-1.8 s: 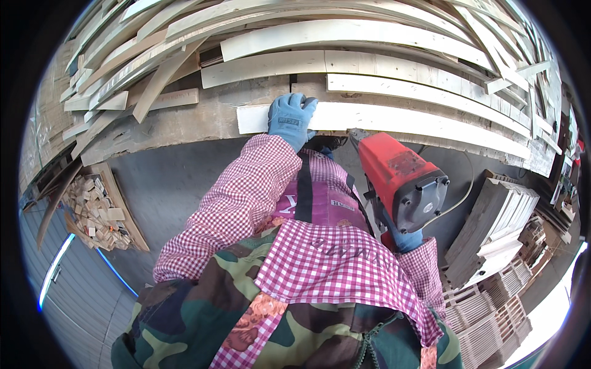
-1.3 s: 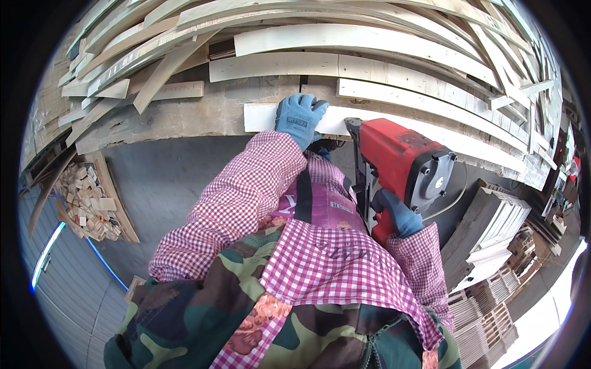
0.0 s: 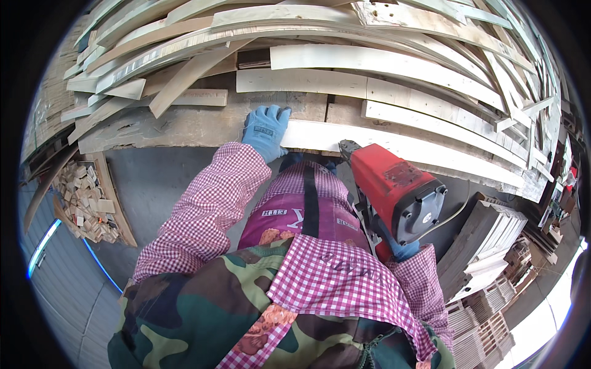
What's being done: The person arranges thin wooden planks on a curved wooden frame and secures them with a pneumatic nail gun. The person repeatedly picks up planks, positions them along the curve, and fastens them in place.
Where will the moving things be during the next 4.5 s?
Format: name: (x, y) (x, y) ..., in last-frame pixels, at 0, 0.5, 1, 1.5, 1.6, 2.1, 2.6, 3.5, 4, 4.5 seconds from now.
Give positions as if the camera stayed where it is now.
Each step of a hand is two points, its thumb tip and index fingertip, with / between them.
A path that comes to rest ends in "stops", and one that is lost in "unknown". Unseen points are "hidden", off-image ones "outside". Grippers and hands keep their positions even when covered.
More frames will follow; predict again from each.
red pneumatic nail gun: (392, 192) (378, 190) (375, 191) (401, 237) (401, 240) (402, 242) (399, 236) (396, 243) hidden hidden
long pale layered wooden plank: (402, 148) (400, 151) (405, 149) (412, 142) (411, 141) (414, 140) (409, 129) (410, 132) (462, 151) (462, 151)
left hand: (283, 150)/(285, 110) (284, 152)/(287, 116) (286, 151)/(287, 115) (279, 146)/(281, 107) (277, 148)/(280, 113) (263, 107)/(283, 125) (276, 110)/(273, 127) (240, 125)/(222, 136) (365, 177)/(362, 164) (443, 178)/(460, 159)
right hand: (381, 217)/(386, 204) (363, 209)/(370, 193) (358, 218)/(368, 198) (379, 257)/(390, 239) (378, 261)/(388, 244) (378, 260)/(389, 246) (375, 254)/(390, 241) (379, 256)/(383, 254) unknown

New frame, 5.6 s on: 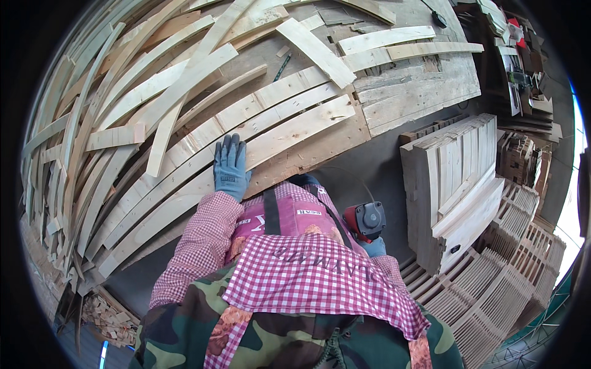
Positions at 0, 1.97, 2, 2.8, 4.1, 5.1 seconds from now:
red pneumatic nail gun: (365, 221) (391, 114) (390, 113) (367, 121) (290, 145) (263, 164)
right hand: (357, 238)/(360, 233) (392, 137)/(395, 151) (392, 137)/(394, 150) (371, 153)/(366, 138) (298, 181)/(297, 174) (270, 198)/(270, 181)

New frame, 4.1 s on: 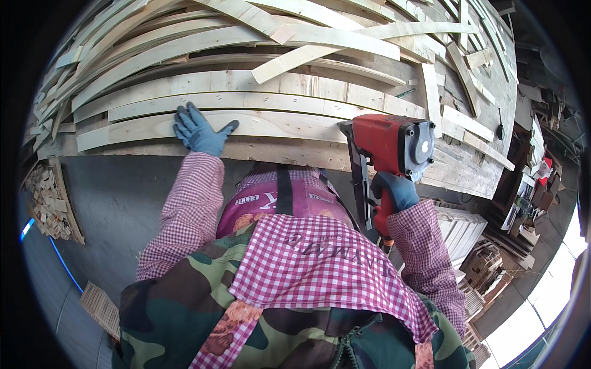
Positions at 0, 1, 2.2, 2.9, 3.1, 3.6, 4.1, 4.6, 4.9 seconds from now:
red pneumatic nail gun: (388, 150) (350, 149) (336, 154) (263, 141) (264, 144) (248, 138) (240, 146) (253, 154) (205, 146)
left hand: (237, 125)/(191, 101) (226, 124)/(176, 102) (231, 122)/(178, 101) (152, 127)/(123, 106) (154, 128)/(125, 105) unknown
right hand: (376, 180)/(376, 174) (339, 179)/(342, 166) (324, 185)/(331, 171) (248, 170)/(253, 170) (251, 177)/(255, 172) (239, 175)/(244, 169) (231, 176)/(233, 160) (241, 185)/(246, 176) (196, 186)/(200, 189)

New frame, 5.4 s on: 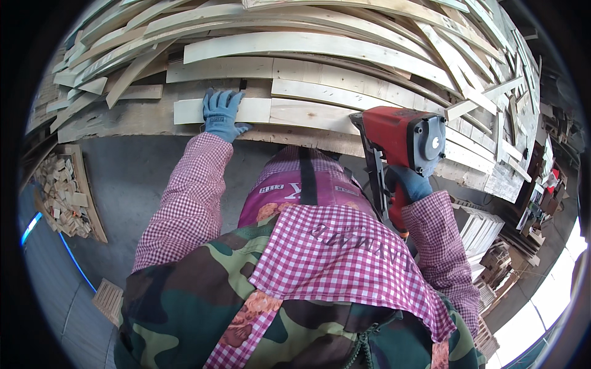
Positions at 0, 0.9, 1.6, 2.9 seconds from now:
red pneumatic nail gun: (399, 146) (376, 139) (369, 142) (313, 108)
left hand: (245, 129)/(241, 91) (249, 127)/(246, 93) (252, 126)/(248, 92) (199, 122)/(191, 90)
right hand: (387, 170)/(387, 160) (370, 172)/(369, 160) (361, 171)/(362, 160) (309, 141)/(308, 130)

